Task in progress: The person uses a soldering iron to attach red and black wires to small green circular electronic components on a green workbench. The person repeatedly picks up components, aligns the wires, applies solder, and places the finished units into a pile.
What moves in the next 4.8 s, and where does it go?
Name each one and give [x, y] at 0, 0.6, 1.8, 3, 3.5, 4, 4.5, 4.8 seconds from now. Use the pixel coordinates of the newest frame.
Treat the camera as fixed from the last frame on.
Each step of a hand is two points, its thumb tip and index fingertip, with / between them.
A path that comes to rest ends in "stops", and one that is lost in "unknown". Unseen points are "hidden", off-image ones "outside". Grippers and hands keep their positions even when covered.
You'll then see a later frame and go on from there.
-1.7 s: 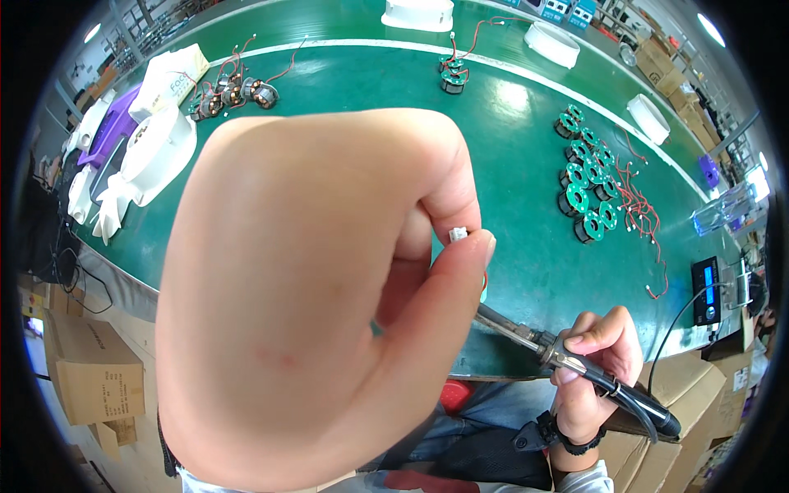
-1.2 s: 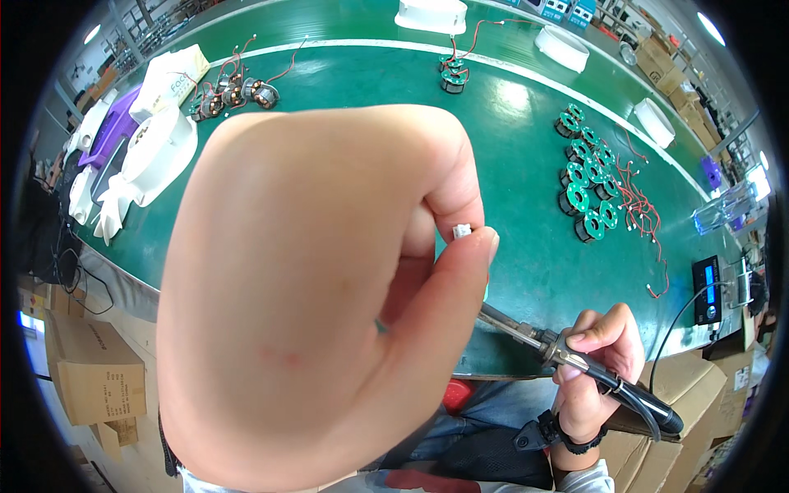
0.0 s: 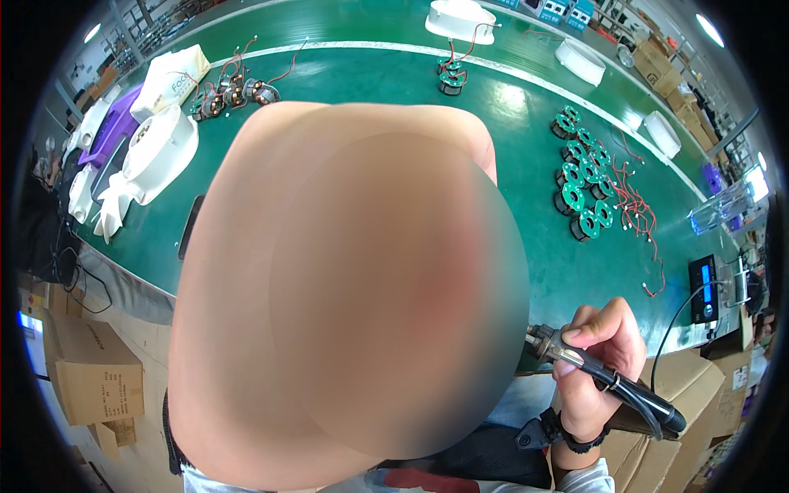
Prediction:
soldering iron: [561, 350] [579, 340] [562, 343] [690, 360] [677, 411] [669, 405] [654, 397] [657, 391]
red and black wire with white connector: hidden [461, 238] hidden [466, 99] [696, 202] hidden hidden hidden
green circular component: hidden hidden hidden [461, 284] [461, 284] [465, 286] [468, 288] [545, 242]
left hand: [460, 231]/[464, 242] [456, 247]/[464, 256] [397, 214]/[386, 227] [434, 28]/[393, 34] [700, 186]/[686, 161] [688, 308]/[698, 154] [437, 309]/[427, 273] [506, 257]/[499, 230]
right hand: [550, 348]/[579, 342] [583, 342]/[603, 335] [567, 354]/[584, 337] [699, 383]/[700, 373] [685, 425]/[677, 419] [676, 418]/[671, 413] [662, 411]/[660, 404] [666, 405]/[665, 397]

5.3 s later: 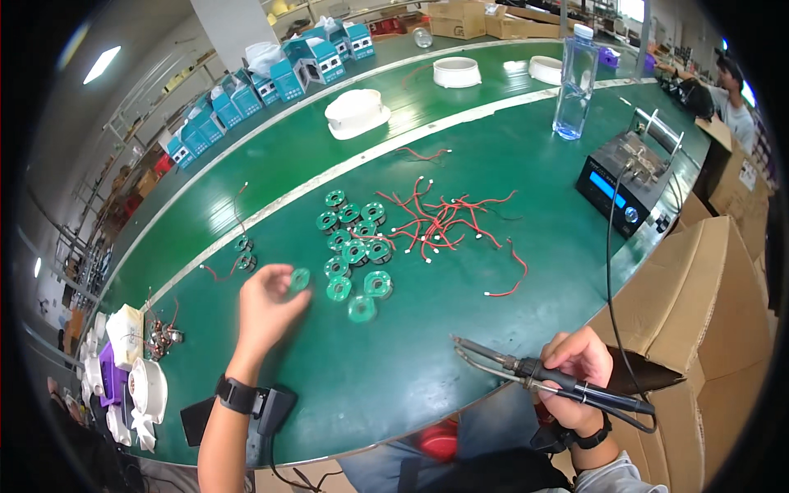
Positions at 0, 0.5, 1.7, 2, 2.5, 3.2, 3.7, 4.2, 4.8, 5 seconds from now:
soldering iron: [538, 371] [557, 357] [521, 364] [460, 335] [341, 274] [343, 311] [365, 264] [371, 228] [381, 366] [374, 373]
green circular component: [300, 280] [318, 280] stops
green circular component: [247, 261] [247, 261] [321, 325] [316, 321] [300, 319] [300, 320] [300, 320] [318, 317] [351, 401] [340, 401]
red and black wire with white connector: [218, 276] [218, 276] [279, 314] [273, 305] [267, 300] [263, 295] [263, 295] [288, 287] [301, 365] [302, 362]
left hand: [305, 293]/[291, 272] [256, 307]/[247, 298] [287, 298]/[295, 297] [274, 290]/[279, 293] [264, 280]/[261, 284] [247, 293]/[245, 295] [283, 331]/[280, 317] [312, 331]/[306, 324] [338, 413]/[340, 402] [336, 410]/[335, 404]
right hand: [535, 386]/[554, 361] [560, 371]/[580, 346] [517, 377]/[545, 346] [459, 342]/[479, 323] [341, 266]/[358, 257] [346, 315]/[352, 297] [364, 263]/[382, 247] [374, 227]/[387, 220] [385, 387]/[397, 362] [367, 392]/[394, 375]

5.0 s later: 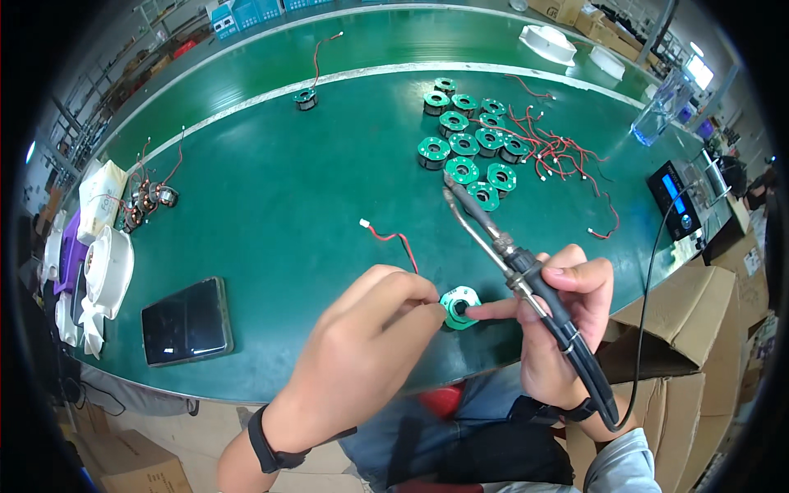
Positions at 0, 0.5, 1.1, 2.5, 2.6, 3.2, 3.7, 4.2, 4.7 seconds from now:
soldering iron: [525, 271] [505, 267] [506, 269] [536, 365] [537, 365] [536, 365] [535, 362] [535, 360] [682, 350]
red and black wire with white connector: [402, 243] [376, 266] [398, 319] [372, 285] [372, 284] [372, 286] [372, 287] [375, 282] [547, 160]
left hand: [422, 325]/[433, 315] [412, 326]/[416, 320] [372, 317]/[374, 301] [346, 294]/[349, 283] [346, 293]/[349, 282] [344, 293]/[345, 285] [346, 297]/[349, 290] [346, 293]/[350, 286] [536, 121]/[528, 108]
right hand: [507, 297]/[552, 277] [488, 298]/[532, 272] [487, 297]/[532, 267] [553, 390]/[566, 356] [553, 391]/[565, 357] [543, 384]/[561, 356] [540, 380]/[560, 355] [541, 378]/[562, 352] [689, 367]/[682, 353]

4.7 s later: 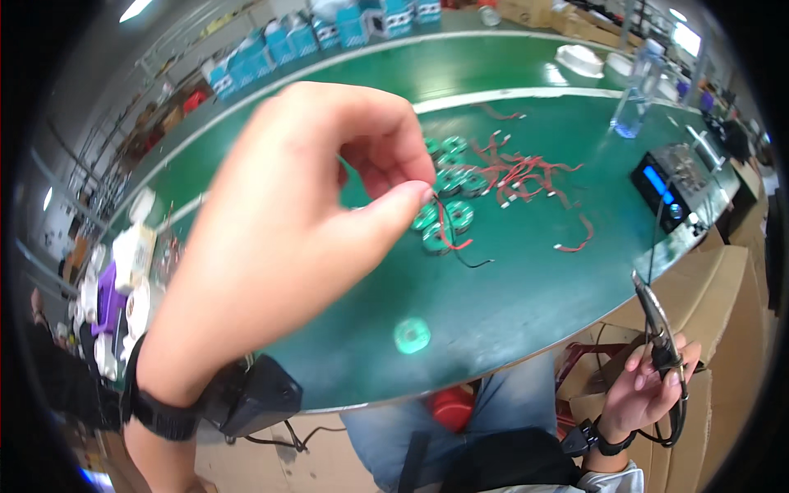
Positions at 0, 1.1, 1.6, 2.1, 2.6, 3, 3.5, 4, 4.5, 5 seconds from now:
soldering iron: [666, 354] [630, 359] [619, 353] [608, 359] [589, 373] [601, 369] [589, 367] [559, 375] [496, 370] [491, 370]
green circular component: [412, 335] [409, 316] [400, 225] stops
green circular component: [295, 165] [295, 165] [295, 165] [301, 170] [405, 343] [414, 351] [414, 349] [397, 343] stops
red and black wire with white connector: [296, 124] [296, 124] [296, 124] [301, 128] [327, 294] [355, 321] [356, 331] [343, 358] [350, 359] [348, 362]
left hand: [409, 190]/[399, 183] [410, 331]/[405, 255] [376, 236]/[347, 176] [315, 182]/[301, 171] [424, 341]/[384, 343] [297, 277]/[315, 273] [316, 300]/[336, 308] [302, 353]/[300, 370] [313, 360]/[306, 363] [316, 361]/[308, 360]
right hand: [673, 372]/[669, 356] [643, 372]/[644, 358] [635, 365]/[635, 354] [624, 370]/[626, 355] [599, 386]/[610, 368] [612, 381]/[620, 364] [602, 379]/[611, 362] [569, 388]/[582, 363] [504, 380]/[521, 357] [502, 381]/[517, 359]

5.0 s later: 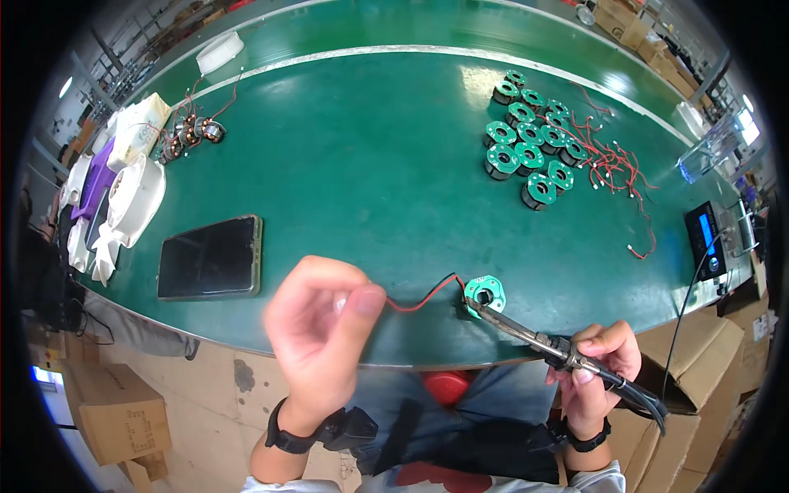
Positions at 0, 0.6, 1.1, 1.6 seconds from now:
soldering iron: [562, 352] [579, 354] [681, 371] [655, 387]
red and black wire with white connector: [414, 307] [417, 307] [639, 77] [643, 135]
left hand: [375, 296]/[362, 293] [382, 297]/[365, 297] [646, 36]/[604, 36] [655, 106]/[599, 80]
right hand: [576, 367]/[588, 347] [600, 365]/[604, 347] [688, 389]/[684, 378] [664, 395]/[660, 388]

